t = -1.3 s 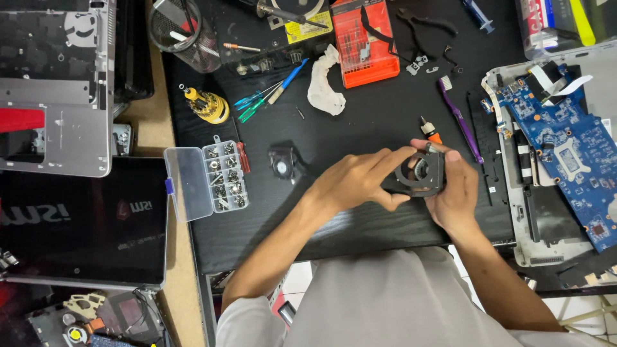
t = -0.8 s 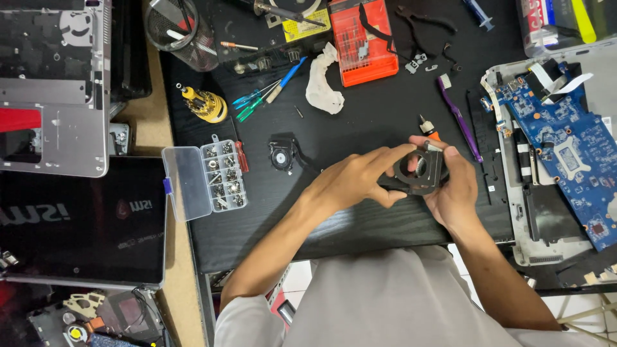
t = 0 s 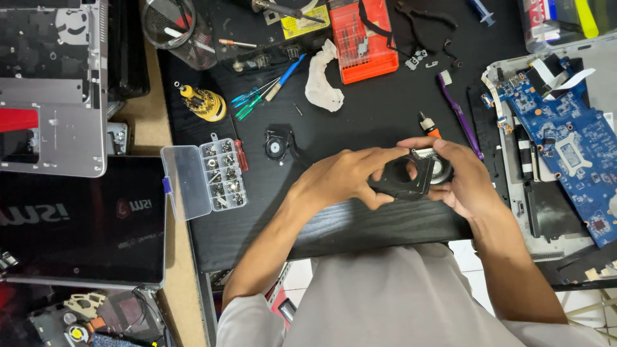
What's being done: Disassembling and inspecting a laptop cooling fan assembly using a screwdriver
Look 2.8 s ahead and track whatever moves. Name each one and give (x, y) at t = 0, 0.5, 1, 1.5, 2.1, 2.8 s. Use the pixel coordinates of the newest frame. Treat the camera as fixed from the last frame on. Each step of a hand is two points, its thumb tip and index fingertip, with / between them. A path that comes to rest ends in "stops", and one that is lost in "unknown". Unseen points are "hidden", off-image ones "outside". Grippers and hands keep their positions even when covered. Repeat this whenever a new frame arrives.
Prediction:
right hand: (436, 142)/(402, 142) (427, 146)/(404, 160) (424, 147)/(410, 151) (436, 144)/(415, 149) (429, 142)/(410, 153) (435, 144)/(419, 154)

